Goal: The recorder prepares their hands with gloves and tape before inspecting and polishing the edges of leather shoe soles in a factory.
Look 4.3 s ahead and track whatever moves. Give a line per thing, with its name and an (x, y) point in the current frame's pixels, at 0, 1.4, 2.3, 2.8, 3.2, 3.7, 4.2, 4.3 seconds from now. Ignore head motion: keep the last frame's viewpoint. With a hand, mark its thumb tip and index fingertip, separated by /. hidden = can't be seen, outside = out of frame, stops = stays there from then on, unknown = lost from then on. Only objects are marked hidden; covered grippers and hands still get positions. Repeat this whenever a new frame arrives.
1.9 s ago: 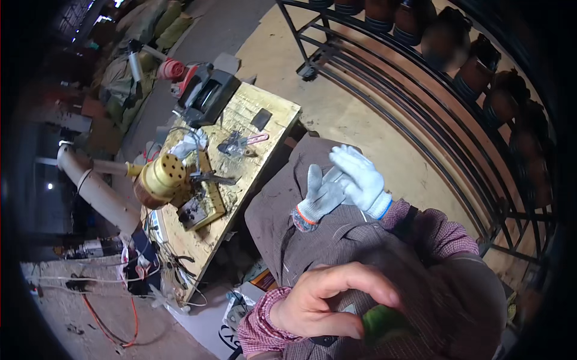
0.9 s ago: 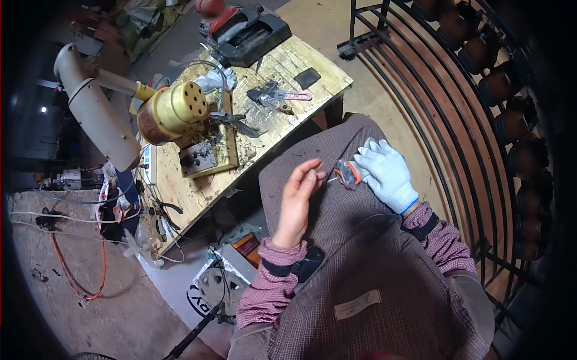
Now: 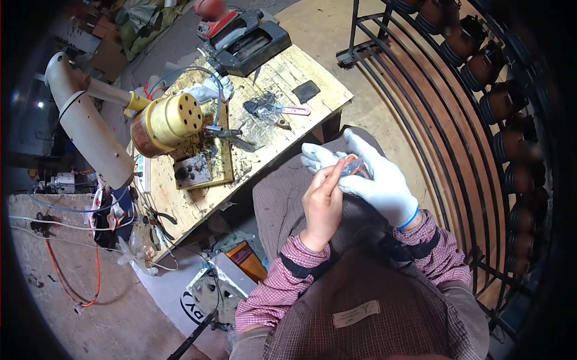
white knit glove with orange cuff: (334, 162) (343, 134) (314, 137) (323, 146) (321, 149) (319, 153) (304, 150) (307, 146)
left hand: (337, 181)/(341, 159) (329, 177)/(334, 160) (317, 131)/(324, 102) (310, 117)/(348, 105) (295, 132)/(320, 104) (302, 128)/(328, 118) (296, 122)/(302, 109) (288, 119)/(302, 107)
right hand: (342, 180)/(351, 133) (341, 181)/(330, 160) (319, 184)/(308, 167) (316, 192)/(305, 174) (314, 198)/(303, 186) (308, 200)/(301, 185) stops

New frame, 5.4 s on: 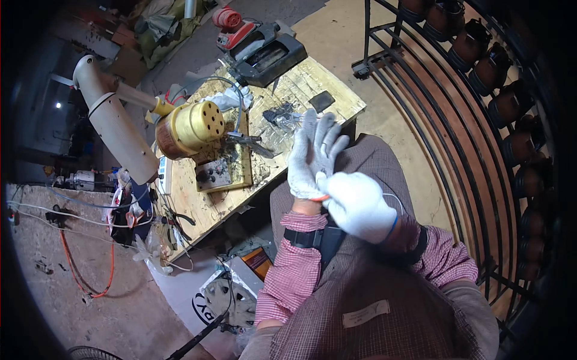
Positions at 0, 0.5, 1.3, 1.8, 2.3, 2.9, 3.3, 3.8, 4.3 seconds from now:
white knit glove with orange cuff: (312, 158) (327, 179) (309, 160) (308, 161) (347, 188) (349, 194) (386, 146) (344, 219) (364, 214)
left hand: (295, 132)/(313, 111) (294, 152)/(330, 126) (276, 134)/(291, 118) (279, 133)/(291, 120) (332, 151)/(361, 137) (331, 160)/(364, 141) (320, 160)/(347, 137) (278, 139)/(285, 116) (330, 142)/(329, 129)
right hand: (328, 199)/(318, 182) (379, 142)/(370, 141) (338, 191)/(329, 160) (334, 188)/(325, 177) (369, 145)/(363, 139) (383, 123)/(370, 127) (419, 95)/(403, 97) (350, 231)/(342, 197) (359, 173)/(348, 140)

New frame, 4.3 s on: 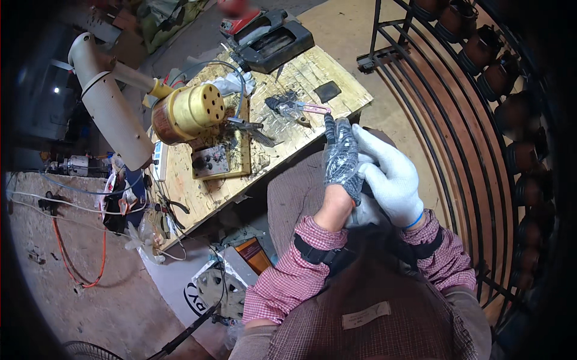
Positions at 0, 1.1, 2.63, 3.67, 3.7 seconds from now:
white knit glove with orange cuff: (368, 211) hidden (369, 157) (363, 180) (363, 181)
left hand: (336, 134)/(335, 120) (295, 127)/(321, 107) (323, 156)/(353, 149) (331, 171)/(339, 151) (330, 172)/(338, 151)
right hand: (364, 168)/(356, 133) (352, 213)/(320, 199) (406, 161)/(393, 131) (398, 168)/(374, 135) (397, 171)/(374, 135)

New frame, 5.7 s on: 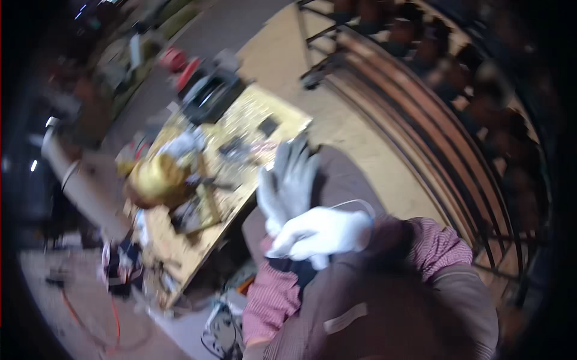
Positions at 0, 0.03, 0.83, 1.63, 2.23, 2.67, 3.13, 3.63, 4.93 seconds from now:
white knit glove with orange cuff: (288, 187) (288, 188) (307, 214) hidden hidden (214, 282) (176, 271) (170, 265) (257, 264)
brown leather lace-up shoe: hidden hidden hidden (226, 268) (201, 239) (197, 245) (152, 247) (149, 243) (277, 226)
left hand: (253, 180)/(281, 147) (256, 179)/(285, 151) (260, 191)/(306, 160) (229, 265)/(244, 238) (196, 262)/(199, 237) (183, 268)/(191, 243) (145, 257)/(147, 271) (134, 252)/(142, 264) (246, 229)/(266, 203)
right hand: (297, 256)/(278, 252) (297, 253)/(280, 248) (532, 214)/(537, 220) (294, 300)/(269, 304) (301, 237)/(295, 208) (291, 242)/(274, 224) (318, 223)/(304, 205) (260, 227)/(228, 216) (330, 291)/(336, 262)

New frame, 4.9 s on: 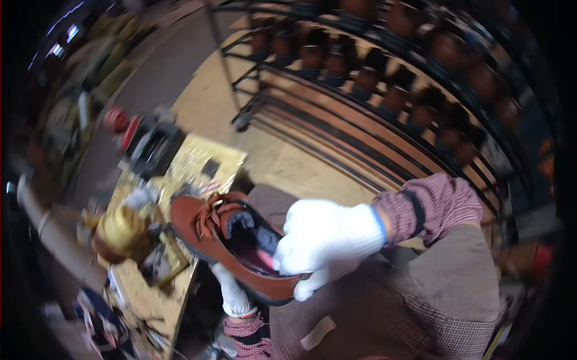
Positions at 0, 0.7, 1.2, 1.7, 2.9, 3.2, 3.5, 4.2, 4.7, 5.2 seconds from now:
white knit glove with orange cuff: (234, 292) (233, 261) (241, 278) (228, 308) (183, 320) (171, 321) (135, 312) (170, 326) (162, 329) (233, 281)
brown leather ankle boot: hidden hidden (431, 187) (200, 283) (163, 288) (146, 292) (117, 292) (142, 302) (141, 298) (263, 236)
left hand: (213, 260)/(224, 236) (224, 239)/(229, 219) (233, 259)/(235, 234) (209, 303)/(209, 278) (147, 311)/(149, 292) (134, 312)/(138, 319) (100, 300)/(111, 320) (129, 313)/(137, 327) (127, 324)/(132, 315) (216, 260)/(228, 236)
right hand: (305, 286)/(300, 258) (481, 171)/(488, 169) (425, 167)/(436, 166) (274, 303)/(244, 306) (283, 244)/(263, 229) (293, 235)/(275, 221) (275, 241)/(253, 229) (237, 275)/(236, 272) (280, 254)/(244, 235) (326, 287)/(322, 256)

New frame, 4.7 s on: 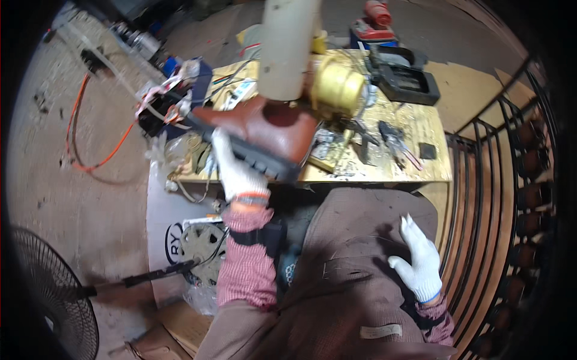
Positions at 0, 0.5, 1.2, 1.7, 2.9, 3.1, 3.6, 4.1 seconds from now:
white knit glove with orange cuff: (236, 173) (344, 231) (348, 216) (344, 244) (252, 226) (265, 214) (248, 169) (248, 158)
brown leather ankle boot: (260, 135) (412, 248) hidden hidden hidden hidden hidden hidden
brown leather ankle boot: hidden hidden hidden (457, 317) (262, 187) (290, 177) (259, 129) (255, 120)
left hand: (217, 133)/(227, 131) (361, 207)/(384, 203) (374, 200)/(380, 189) (364, 231)/(373, 213) (234, 192)/(268, 159) (249, 174)/(282, 158) (239, 129)/(211, 137) (237, 112)/(211, 128)
right hand: (389, 263)/(399, 224) (399, 330)/(419, 311) outside (470, 312)/(472, 315) (401, 262)/(409, 238) (390, 260)/(394, 233) (408, 264)/(414, 241) (378, 233)/(372, 203)

